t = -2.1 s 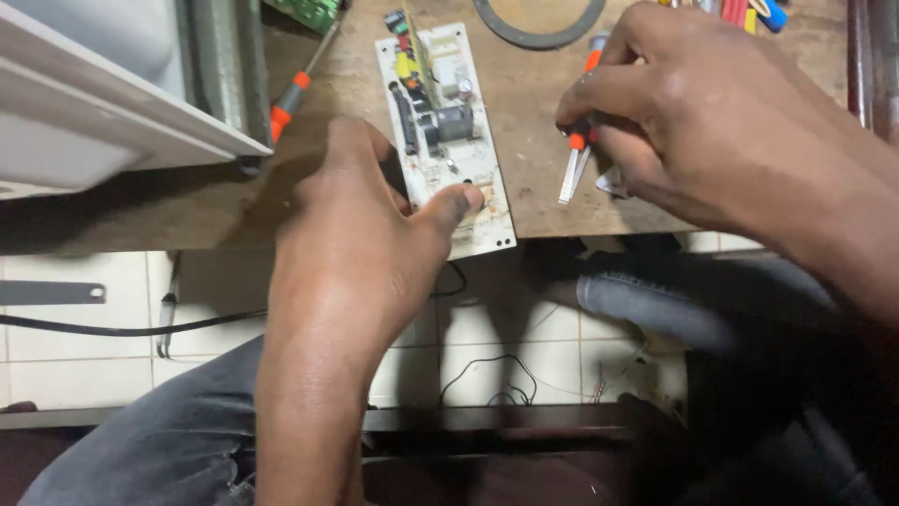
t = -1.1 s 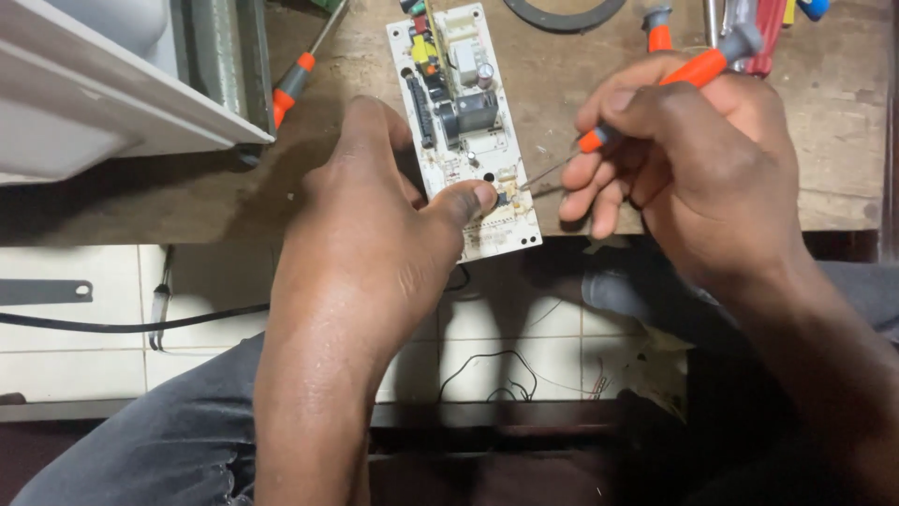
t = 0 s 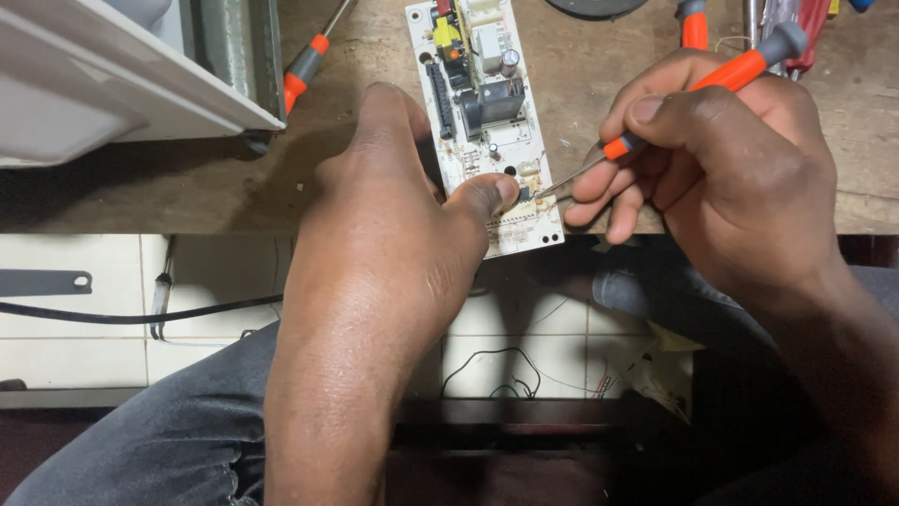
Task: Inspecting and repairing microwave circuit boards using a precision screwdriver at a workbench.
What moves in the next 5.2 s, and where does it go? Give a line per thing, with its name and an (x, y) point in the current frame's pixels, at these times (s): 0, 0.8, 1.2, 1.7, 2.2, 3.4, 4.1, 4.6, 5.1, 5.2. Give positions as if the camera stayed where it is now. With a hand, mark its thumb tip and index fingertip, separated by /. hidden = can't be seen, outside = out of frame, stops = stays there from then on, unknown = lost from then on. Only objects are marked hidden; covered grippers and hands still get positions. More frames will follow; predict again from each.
orange and grey precision screwdriver: (683, 101) (685, 101) (688, 103) (681, 104) (675, 103) (385, 429) (362, 467) (370, 409) stops
left hand: (500, 184)/(438, 155) (497, 189)/(436, 158) (501, 187)/(436, 155) (498, 191)/(438, 156) (499, 189)/(430, 155) (425, 199)/(407, 203) (432, 217)/(412, 192) (461, 211)/(411, 209) (475, 215)/(416, 212) (475, 217)/(417, 200)
right hand: (646, 120)/(615, 137) (645, 118)/(623, 140) (646, 124)/(627, 142) (641, 117)/(613, 138) (630, 104)/(611, 133) (325, 461)/(342, 450) (333, 475)/(335, 473) (335, 441)/(330, 441) (343, 428)/(336, 435) (343, 428)/(348, 437)

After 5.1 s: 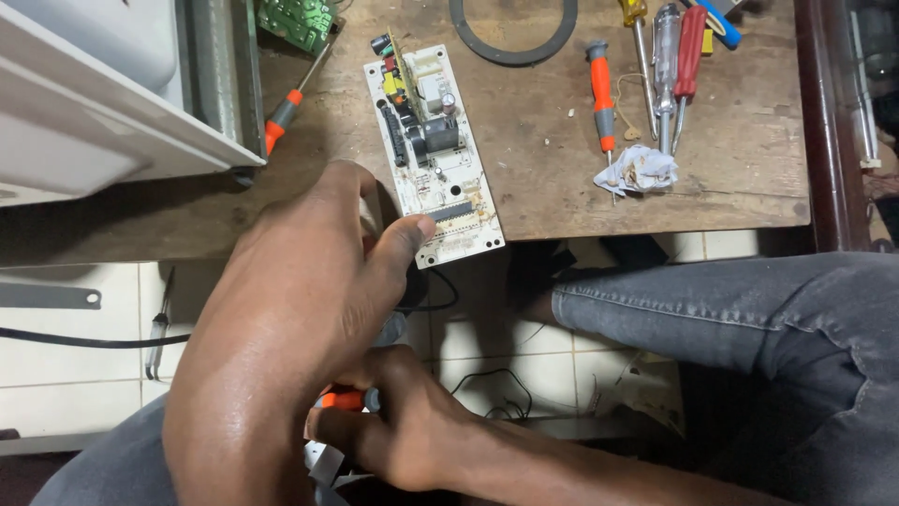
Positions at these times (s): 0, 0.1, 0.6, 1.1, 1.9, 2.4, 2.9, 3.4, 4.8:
orange and grey precision screwdriver: (344, 401) (342, 401) (332, 417) (336, 420) (478, 387) (563, 144) (541, 164) (536, 171) (518, 185)
left hand: (419, 223)/(375, 226) (419, 225)/(376, 216) (418, 217)/(374, 223) (418, 217)/(373, 223) (371, 199)/(369, 178) (375, 174)/(358, 125) (415, 199)/(399, 159) (430, 162)/(423, 122) (431, 215)/(379, 199)
right hand: (319, 417)/(314, 426) (319, 417)/(324, 427) (321, 434)/(308, 444) (318, 440)/(312, 442) (463, 427)/(450, 419) (527, 153)/(507, 147) (502, 170)/(493, 156) (499, 177)/(485, 166) (482, 206)/(479, 195)

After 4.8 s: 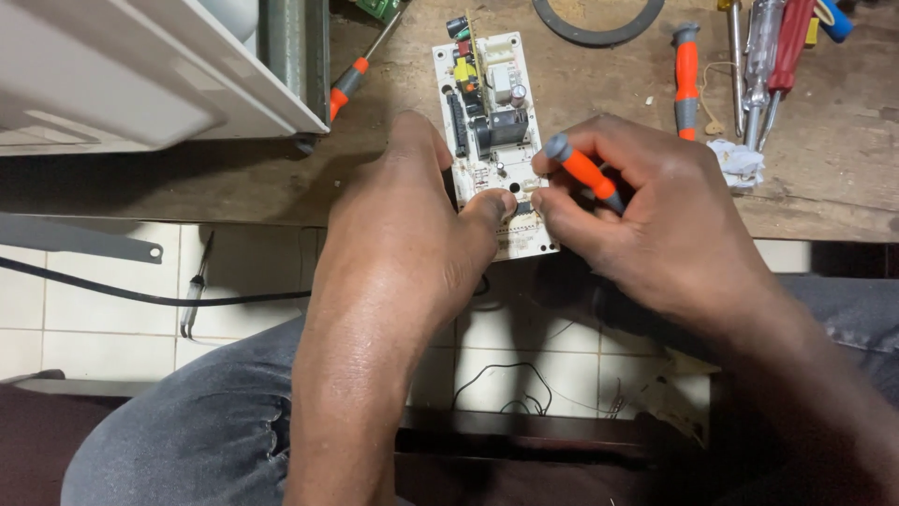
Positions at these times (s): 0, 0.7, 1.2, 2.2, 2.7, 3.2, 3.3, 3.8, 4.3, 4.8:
orange and grey precision screwdriver: (590, 176) (662, 118) (652, 129) (652, 130) (649, 148) (621, 170) (618, 172) (665, 138) (682, 145) (652, 152)
right hand: (549, 195)/(546, 183) (609, 100)/(582, 149) (571, 148)/(573, 167) (578, 149)/(578, 166) (565, 169)/(566, 186) (556, 180)/(559, 192) (553, 180)/(552, 195) (592, 145)/(576, 166) (600, 144)/(592, 162) (570, 158)/(571, 178)

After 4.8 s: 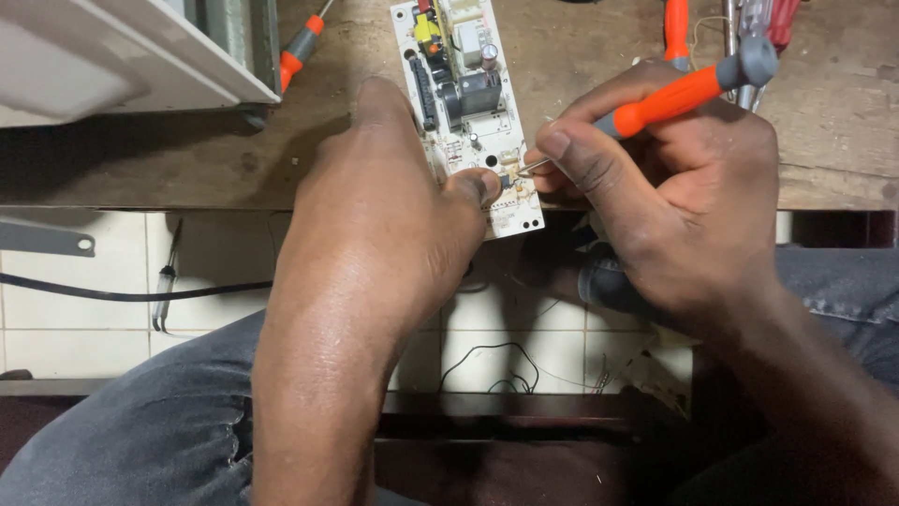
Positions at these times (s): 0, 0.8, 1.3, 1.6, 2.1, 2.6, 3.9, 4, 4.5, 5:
orange and grey precision screwdriver: (639, 115) (602, 106) (654, 169) (672, 85) (605, 100) (581, 142) (580, 143) (595, 127) (643, 102) (502, 292)
left hand: (476, 181)/(415, 144) (481, 180)/(417, 151) (476, 188)/(414, 146) (475, 187)/(412, 149) (477, 182)/(418, 149) (482, 196)/(412, 169) (485, 195)/(421, 176) (485, 190)/(419, 163) (489, 191)/(420, 175) (486, 193)/(423, 174)
right hand: (548, 124)/(550, 148) (523, 130)/(536, 153) (550, 163)/(558, 183) (579, 91)/(576, 126) (538, 121)/(555, 181) (533, 172)/(533, 188) (535, 173)/(533, 184) (539, 165)/(534, 161) (626, 71)/(586, 82) (453, 343)/(469, 369)

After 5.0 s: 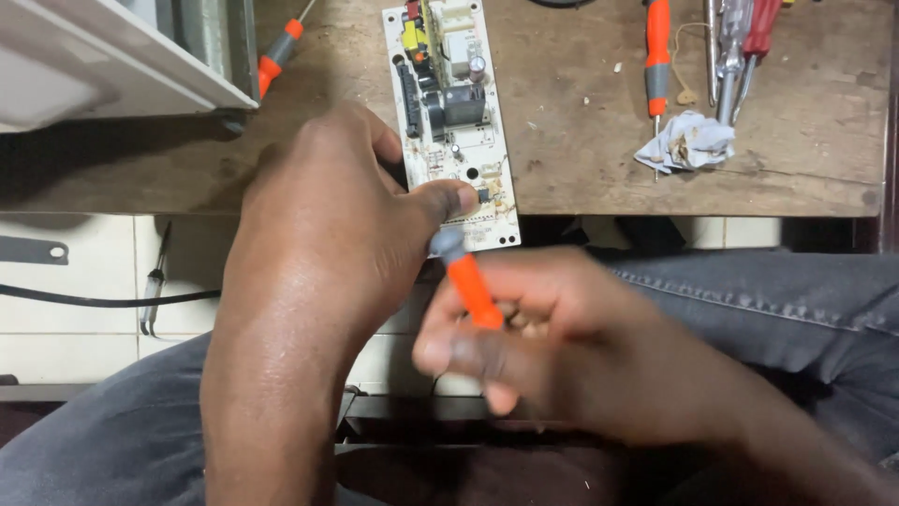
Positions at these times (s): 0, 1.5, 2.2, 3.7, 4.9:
white and green circuit board: (452, 125) (452, 121) (456, 120) (453, 124) (438, 69)
orange and grey precision screwdriver: (478, 298) (652, 144) (629, 156) (608, 176) hidden
crumpled stained white paper: (685, 143) (553, 179) (534, 183) (535, 184) (556, 160)
left hand: (463, 198)/(400, 180) (475, 193)/(395, 181) (478, 190)/(393, 176) (513, 183)/(394, 173) (526, 175)/(519, 203)
right hand: (427, 350)/(445, 377) (602, 169)/(596, 175) (585, 178)/(576, 161) (579, 193)/(567, 168) unknown

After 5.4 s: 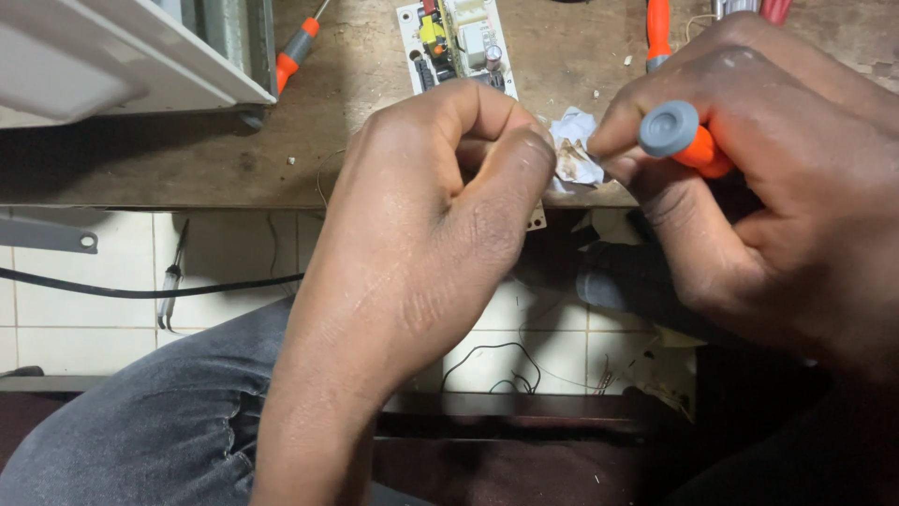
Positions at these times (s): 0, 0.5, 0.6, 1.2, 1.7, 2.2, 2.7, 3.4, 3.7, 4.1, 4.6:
white and green circuit board: (461, 59) (461, 59) (461, 59) (461, 59) (463, 117) (460, 119) (452, 130) (484, 150) (503, 155) (492, 195) (436, 151)
orange and grey precision screwdriver: hidden (676, 192) (624, 298) (626, 202) (594, 201) (584, 191) (573, 207) (616, 157) (643, 157) (606, 172) (609, 158)
crumpled stained white paper: (575, 149) (552, 239) (556, 364) (538, 350) stops
left hand: (528, 139)/(538, 187) (460, 132)/(447, 196) (412, 150)/(397, 218) (407, 163)/(401, 150) (412, 186)/(436, 154) (411, 186)/(407, 149) outside/(388, 26) (435, 39)/(446, 39) (425, 23)/(441, 52) (473, 43)/(466, 41) outside/(378, 5)

